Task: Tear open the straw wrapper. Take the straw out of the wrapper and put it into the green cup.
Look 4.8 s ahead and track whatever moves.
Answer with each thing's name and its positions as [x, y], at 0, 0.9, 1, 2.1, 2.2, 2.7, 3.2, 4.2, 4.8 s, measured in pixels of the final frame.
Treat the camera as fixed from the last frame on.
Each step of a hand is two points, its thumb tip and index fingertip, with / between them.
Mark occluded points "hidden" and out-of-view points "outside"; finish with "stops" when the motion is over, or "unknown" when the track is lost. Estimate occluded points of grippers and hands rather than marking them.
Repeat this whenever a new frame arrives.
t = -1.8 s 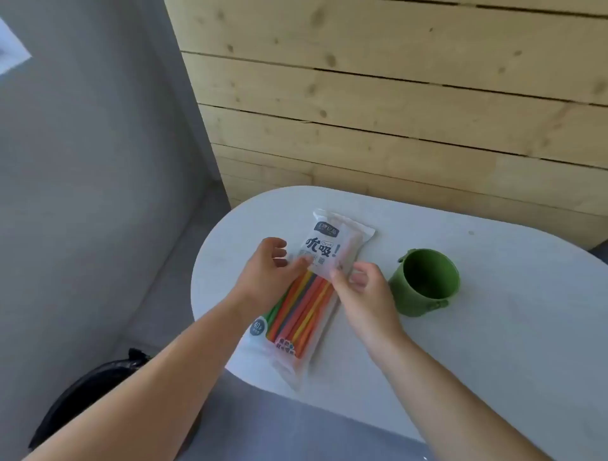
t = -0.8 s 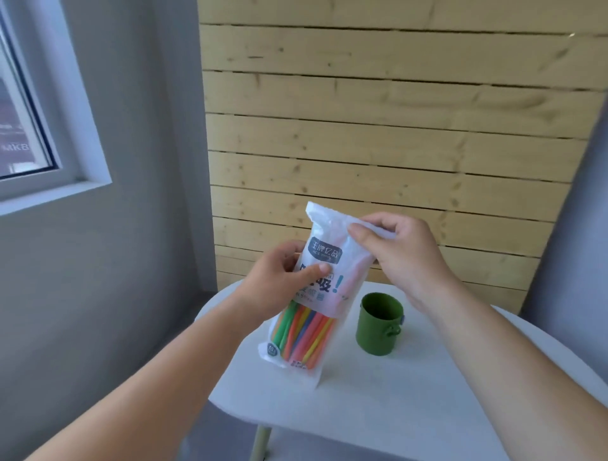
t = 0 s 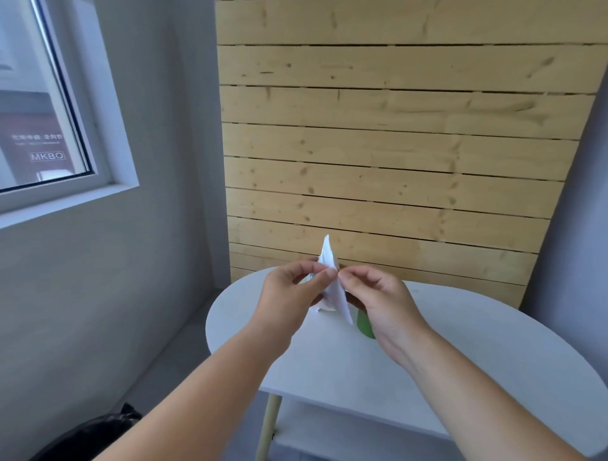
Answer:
plastic straw package: [331, 285] [320, 285] [321, 286] [331, 284] [336, 282] [313, 278] [305, 226] [275, 254] [268, 268]
left hand: [331, 272]/[331, 278] [322, 276]/[327, 280] [321, 278]/[327, 281] [332, 272]/[324, 268] [328, 260]/[317, 265] [300, 260]/[327, 271] [339, 237]/[326, 231] [303, 246]/[304, 250] [295, 256]/[299, 258]
right hand: [341, 275]/[334, 276] [326, 280]/[322, 286] [326, 279]/[322, 286] [356, 275]/[358, 283] [361, 271]/[363, 280] [365, 278]/[369, 280] [394, 268]/[361, 266] [361, 272]/[357, 276] [362, 278]/[360, 278]

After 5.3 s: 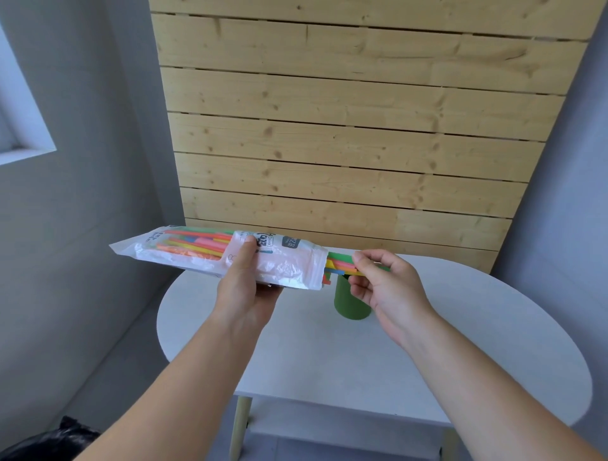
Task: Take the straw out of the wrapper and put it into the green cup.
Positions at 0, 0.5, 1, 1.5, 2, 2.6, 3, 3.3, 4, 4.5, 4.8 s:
plastic straw package: [228, 255] [225, 262] [229, 261] [218, 268] [208, 271] [242, 272] [233, 272] [234, 270] [232, 262] [227, 267] [225, 266]
bunch of green, pink and yellow straws: [340, 262] [339, 260] [345, 255] [369, 252] [435, 256] [441, 251] [409, 253] stops
bunch of pink, yellow and blue straws: hidden hidden hidden hidden hidden [349, 285] [340, 288] [341, 283] [341, 274] stops
left hand: [261, 237]/[266, 237] [258, 239]/[262, 242] [263, 239]/[265, 243] [253, 246]/[256, 252] [245, 251]/[246, 256] [276, 258]/[277, 259] [269, 260]/[269, 261] [268, 255]/[269, 257] [270, 247]/[270, 249] [264, 250]/[261, 253] [264, 250]/[261, 254]
right hand: [354, 255]/[353, 257] [366, 241]/[367, 247] [358, 244]/[358, 249] [398, 233]/[392, 241] [466, 235]/[460, 240] [436, 225]/[429, 240] [394, 244]/[395, 259] [391, 261]/[391, 283] [348, 272]/[345, 278] [357, 256]/[357, 268] [354, 269]/[357, 270]

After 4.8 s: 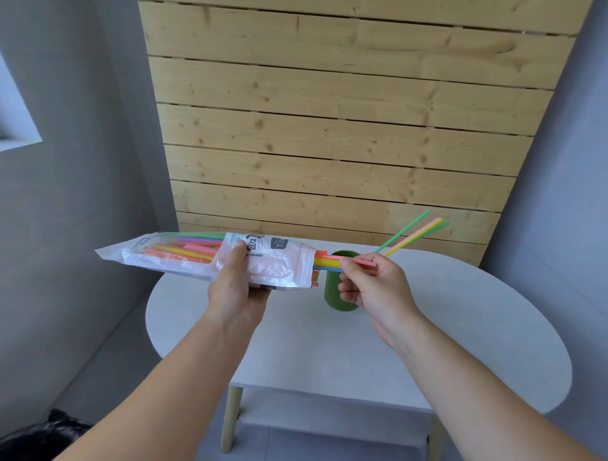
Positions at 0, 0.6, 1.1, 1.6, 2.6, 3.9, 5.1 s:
plastic straw package: [214, 258] [210, 261] [215, 263] [203, 267] [211, 272] [224, 261] [217, 261]
bunch of pink, yellow and blue straws: [331, 263] [332, 261] [329, 259] [353, 247] [415, 242] [377, 256] [377, 256]
bunch of orange, green and red straws: hidden hidden hidden hidden [316, 273] [336, 269] [337, 262]
left hand: [253, 242]/[251, 246] [250, 245]/[246, 246] [255, 247]/[253, 249] [242, 248]/[238, 252] [251, 257]/[245, 260] [264, 248]/[264, 247] [256, 246]/[255, 246]
right hand: [342, 260]/[345, 261] [354, 249]/[356, 254] [346, 246]/[342, 252] [392, 227]/[385, 238] [438, 215]/[427, 233] [351, 249]/[343, 273] [347, 260]/[349, 258]

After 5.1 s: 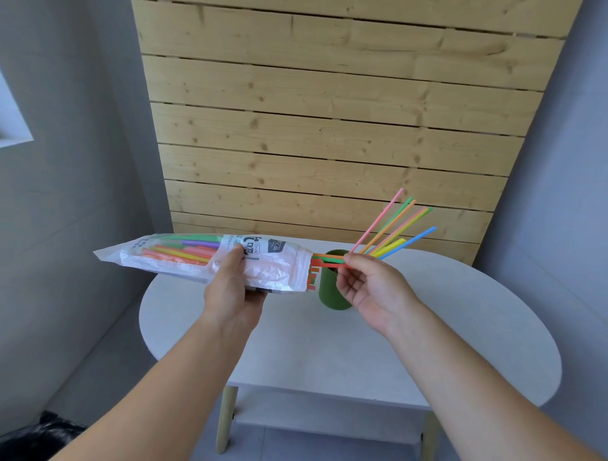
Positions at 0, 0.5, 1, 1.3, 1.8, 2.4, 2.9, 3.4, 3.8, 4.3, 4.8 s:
plastic straw package: [211, 260] [212, 263] [197, 265] [186, 268] [195, 269] [208, 270] [213, 266] [218, 260] [208, 261] [216, 263] [216, 268]
bunch of orange, green and red straws: [331, 260] [328, 249] [328, 243] [362, 233] [423, 235] [386, 250] stops
bunch of green and orange straws: hidden hidden hidden hidden [307, 265] [316, 275] [322, 272] [328, 272] [331, 264] [333, 270] [339, 254]
left hand: [250, 245]/[249, 245] [249, 246]/[250, 247] [238, 247]/[235, 250] [227, 247]/[224, 252] [238, 251]/[227, 257] [247, 256]/[240, 260] [253, 253]/[248, 253] [257, 247]/[257, 247] [249, 245]/[247, 245] [254, 247]/[253, 249] [253, 250]/[254, 252]
right hand: [341, 258]/[343, 257] [349, 240]/[350, 244] [376, 229]/[374, 230] [420, 213]/[413, 216] [472, 207]/[463, 220] [398, 227]/[395, 240] [369, 260]/[366, 284] [325, 273]/[324, 268] [351, 264]/[350, 261] [327, 264]/[331, 264] [358, 241]/[352, 247]

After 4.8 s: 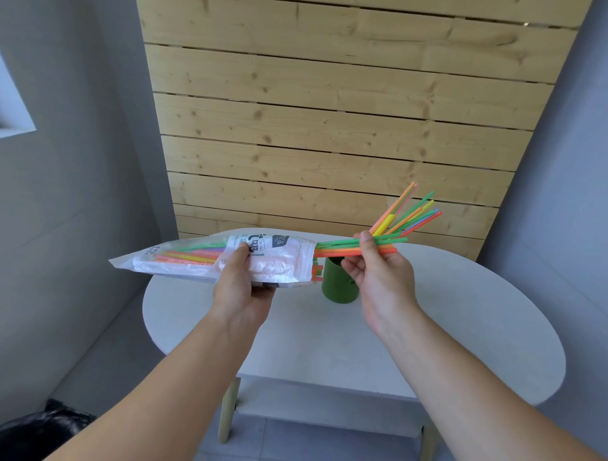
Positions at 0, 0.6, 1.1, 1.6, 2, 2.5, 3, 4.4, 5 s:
plastic straw package: [219, 259] [202, 262] [217, 263] [220, 261] [219, 259] [233, 221] [221, 223] [202, 260] [218, 260]
bunch of green and orange straws: [344, 247] [411, 230] [413, 234] [391, 243] [394, 235] stops
pair of thick green and pink straws: hidden hidden hidden hidden hidden hidden [345, 277] [394, 239] [389, 247]
left hand: [257, 242]/[257, 244] [241, 242]/[239, 245] [254, 246]/[254, 248] [256, 245]/[256, 247] [255, 241]/[256, 242] [279, 226]/[280, 223] [270, 227]/[267, 222] [243, 242]/[237, 245] [260, 248]/[253, 250]
right hand: [362, 234]/[356, 240] [453, 207]/[443, 213] [427, 208]/[419, 228] [384, 224]/[387, 242] [364, 253]/[374, 274] [349, 250]/[326, 258] [342, 256]/[325, 264] [430, 220]/[425, 225] [398, 229]/[396, 229]

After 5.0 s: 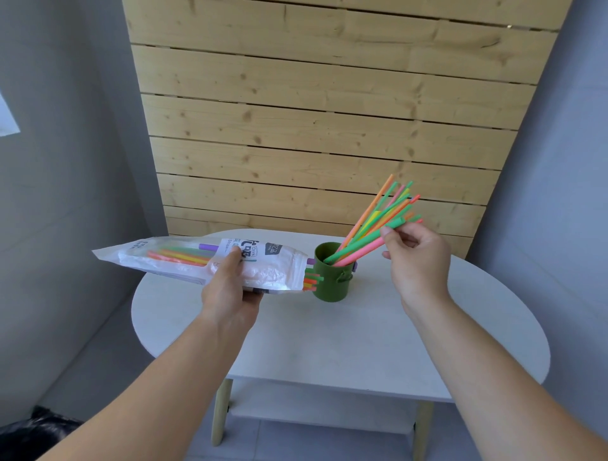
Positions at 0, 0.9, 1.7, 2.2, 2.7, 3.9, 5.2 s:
plastic straw package: [207, 261] [210, 244] [208, 241] [213, 250] [205, 252] [212, 253] [210, 256]
bunch of purple and green straws: hidden hidden [321, 264] [321, 265] [320, 256] [326, 247] [342, 246]
left hand: [249, 248]/[242, 251] [251, 233]/[250, 234] [252, 232]/[251, 232] [254, 239]/[253, 239] [249, 239]/[245, 239] stops
right hand: [386, 227]/[383, 227] [346, 253]/[321, 269] [320, 257]/[317, 259] [325, 253]/[325, 257] [332, 248]/[331, 253] [339, 240]/[343, 242] [362, 233]/[362, 234]

